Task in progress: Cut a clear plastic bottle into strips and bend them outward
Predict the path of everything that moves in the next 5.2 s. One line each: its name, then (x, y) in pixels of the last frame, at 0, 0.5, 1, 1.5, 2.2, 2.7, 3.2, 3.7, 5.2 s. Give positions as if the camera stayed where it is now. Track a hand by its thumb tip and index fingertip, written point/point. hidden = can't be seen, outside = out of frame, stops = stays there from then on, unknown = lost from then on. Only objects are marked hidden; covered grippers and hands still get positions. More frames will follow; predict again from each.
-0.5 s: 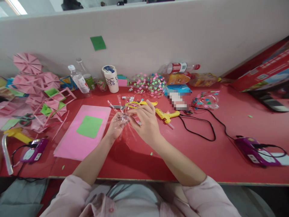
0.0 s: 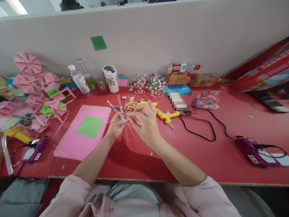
right hand: (130, 115)/(126, 116) (130, 116)/(128, 119) (129, 117)/(126, 115) (132, 118)/(132, 117) (131, 115)/(129, 119) (129, 121)/(129, 122) (143, 112)/(142, 117) (137, 118)/(135, 121) (133, 115)/(128, 111)

